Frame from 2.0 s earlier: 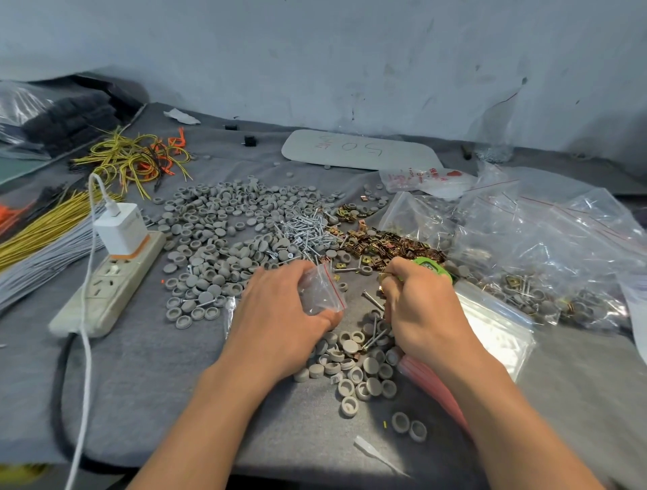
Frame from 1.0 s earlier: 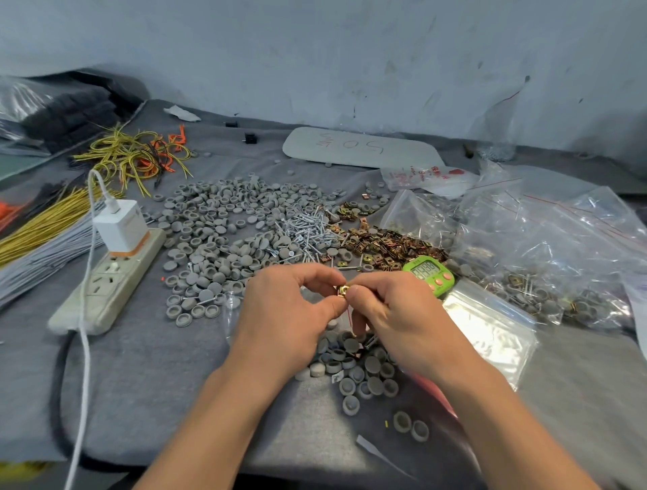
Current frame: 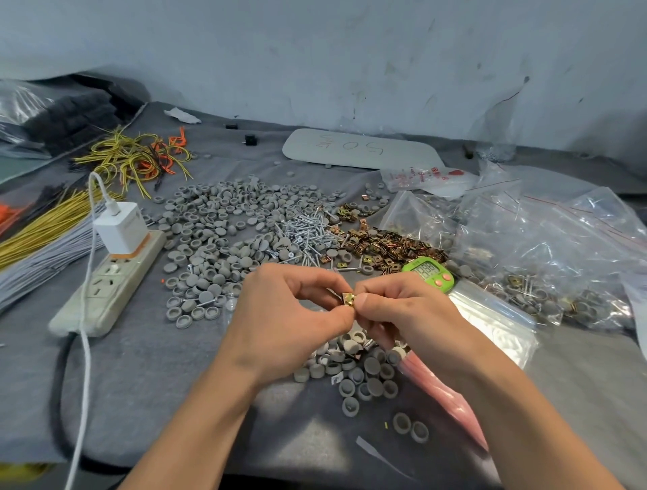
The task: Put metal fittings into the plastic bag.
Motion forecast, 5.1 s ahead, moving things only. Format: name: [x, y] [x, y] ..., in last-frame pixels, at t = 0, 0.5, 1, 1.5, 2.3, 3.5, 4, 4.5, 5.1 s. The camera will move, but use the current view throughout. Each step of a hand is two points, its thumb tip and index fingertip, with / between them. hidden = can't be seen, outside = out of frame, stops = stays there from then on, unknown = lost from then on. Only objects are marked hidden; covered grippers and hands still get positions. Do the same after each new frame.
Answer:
small clear zip bag with red seal: [301, 307] [238, 323] [233, 319] [232, 316] [241, 322] [238, 317] [327, 300] [245, 324] [316, 299]
small brass clip fitting: [348, 299] [351, 296] [339, 289] [331, 289] [351, 292] [351, 286] [385, 273] [366, 263] hidden
left hand: [350, 312]/[355, 293] [363, 312]/[358, 303] [355, 305]/[345, 307] [342, 308]/[350, 320] [373, 299]/[347, 296] [357, 297]/[346, 305] [332, 273]/[328, 283] [352, 271]/[364, 255] [340, 317]/[331, 233]
right hand: [345, 301]/[360, 331] [356, 301]/[370, 321] [347, 293]/[372, 312] [332, 284]/[335, 309] [352, 288]/[362, 297] [358, 280]/[356, 307] [390, 274]/[383, 294] [365, 269]/[357, 280] [343, 287]/[343, 287]

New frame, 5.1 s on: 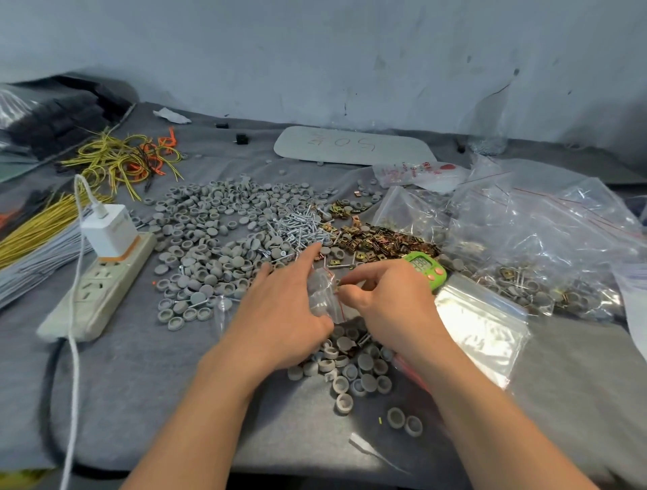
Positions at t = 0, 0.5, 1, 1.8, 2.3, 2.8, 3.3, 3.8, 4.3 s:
small clear zip bag with red seal: [308, 297] [283, 278] [252, 256] [310, 292] [290, 263] [317, 283] stops
left hand: [333, 315]/[322, 231] [320, 275]/[301, 216] [255, 214]/[247, 192] [333, 310]/[340, 223] [310, 277]/[280, 192] [339, 298]/[318, 221] [332, 304]/[325, 229] [334, 298]/[324, 229] [331, 297]/[321, 228]
right hand: [336, 284]/[336, 284] [364, 271]/[346, 264] [383, 314]/[345, 299] [332, 289]/[328, 275] [398, 268]/[381, 265] [407, 286]/[395, 295] [397, 277]/[387, 272] [385, 276]/[378, 276] [387, 301]/[373, 305]

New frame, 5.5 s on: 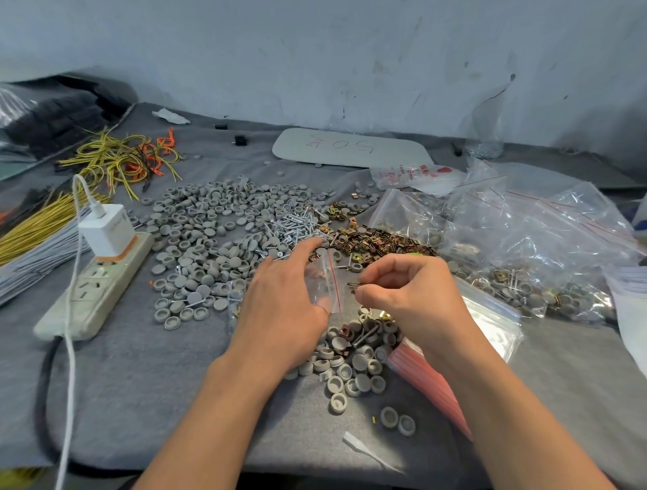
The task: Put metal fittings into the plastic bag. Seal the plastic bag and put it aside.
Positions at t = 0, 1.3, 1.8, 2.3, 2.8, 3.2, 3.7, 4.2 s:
small clear zip bag with red seal: [315, 285] [293, 261] [305, 269] [308, 274] [312, 282] [312, 270] [326, 281] [318, 286]
small copper-coloured clip fitting: [347, 331] [347, 331] [347, 331] [343, 286] [331, 275] hidden hidden hidden
left hand: [330, 296]/[319, 230] [317, 265]/[270, 206] [326, 278]/[291, 210] [325, 284]/[303, 217] [316, 300]/[317, 222] [330, 285]/[297, 196] [320, 245]/[314, 225] [293, 247]/[289, 241]
right hand: [352, 296]/[358, 285] [345, 308]/[342, 302] [342, 323]/[346, 314] [343, 287]/[345, 287] [333, 282]/[333, 269] [332, 263]/[336, 263] [359, 249]/[361, 221] [337, 254]/[338, 250]

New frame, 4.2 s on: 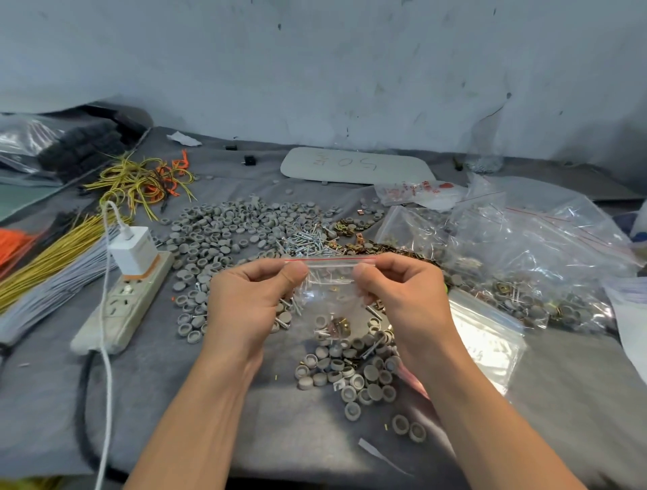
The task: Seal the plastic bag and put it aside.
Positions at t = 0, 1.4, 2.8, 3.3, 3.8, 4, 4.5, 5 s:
small clear zip bag with red seal: [332, 301] [329, 308] [339, 305] [341, 304] [341, 308] [343, 306] [348, 313] [344, 301]
left hand: [309, 265]/[305, 260] [342, 284]/[340, 277] [320, 279]/[324, 280] [318, 276]/[323, 279] [316, 274]/[317, 273] [323, 274]/[323, 281] [346, 287]/[345, 282] [322, 268]/[322, 275]
right hand: [348, 271]/[350, 267] [346, 293]/[350, 293] [357, 291]/[362, 294] [366, 287]/[372, 292] [370, 291]/[378, 292] [366, 288]/[367, 288] [344, 284]/[343, 288] [363, 275]/[367, 287]

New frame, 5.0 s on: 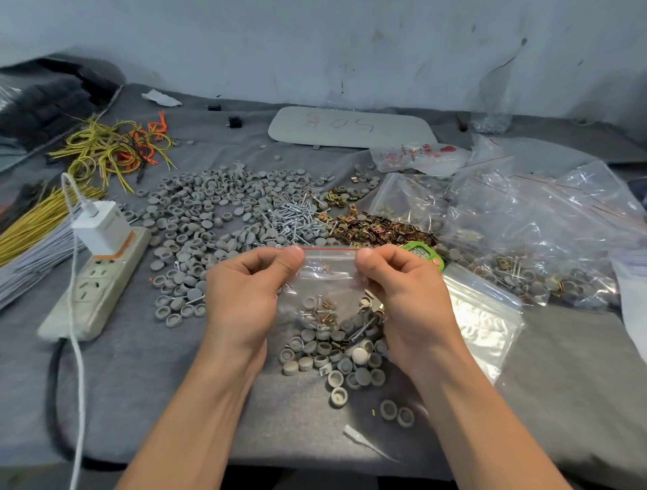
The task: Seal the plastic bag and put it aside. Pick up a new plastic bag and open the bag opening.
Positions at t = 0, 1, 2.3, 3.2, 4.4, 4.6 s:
small clear zip bag with red seal: [326, 291] [347, 232] [543, 249] [572, 269] stops
left hand: [305, 249]/[305, 256] [343, 279]/[335, 252] [511, 286]/[537, 274] [465, 365]/[462, 304] [442, 373]/[449, 282] [441, 377]/[446, 279]
right hand: [351, 254]/[355, 269] [343, 278]/[338, 265] [518, 284]/[508, 252] [456, 343]/[444, 285] [451, 358]/[444, 350] [466, 344]/[455, 354]

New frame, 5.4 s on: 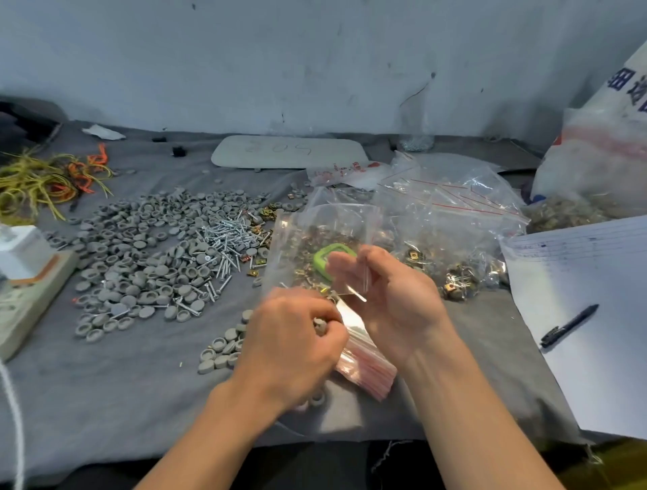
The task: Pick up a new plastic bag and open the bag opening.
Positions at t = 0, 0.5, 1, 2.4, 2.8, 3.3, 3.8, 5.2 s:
small clear zip bag with red seal: [321, 253] [235, 254] [208, 295] [236, 280] [251, 273] [258, 274] [256, 275] [225, 303]
left hand: [337, 323]/[344, 327] [221, 270]/[178, 236] [201, 288]/[183, 255] [244, 285]/[250, 283] [258, 305]/[275, 297] [269, 302]/[280, 296] [271, 289]/[281, 305] [234, 289]/[223, 304]
right hand: [360, 258]/[356, 264] [282, 274]/[266, 281] [270, 292]/[257, 288] [246, 282]/[239, 290] [246, 284]/[254, 298] [266, 278]/[263, 299] [265, 266]/[259, 291] [241, 280]/[249, 311]

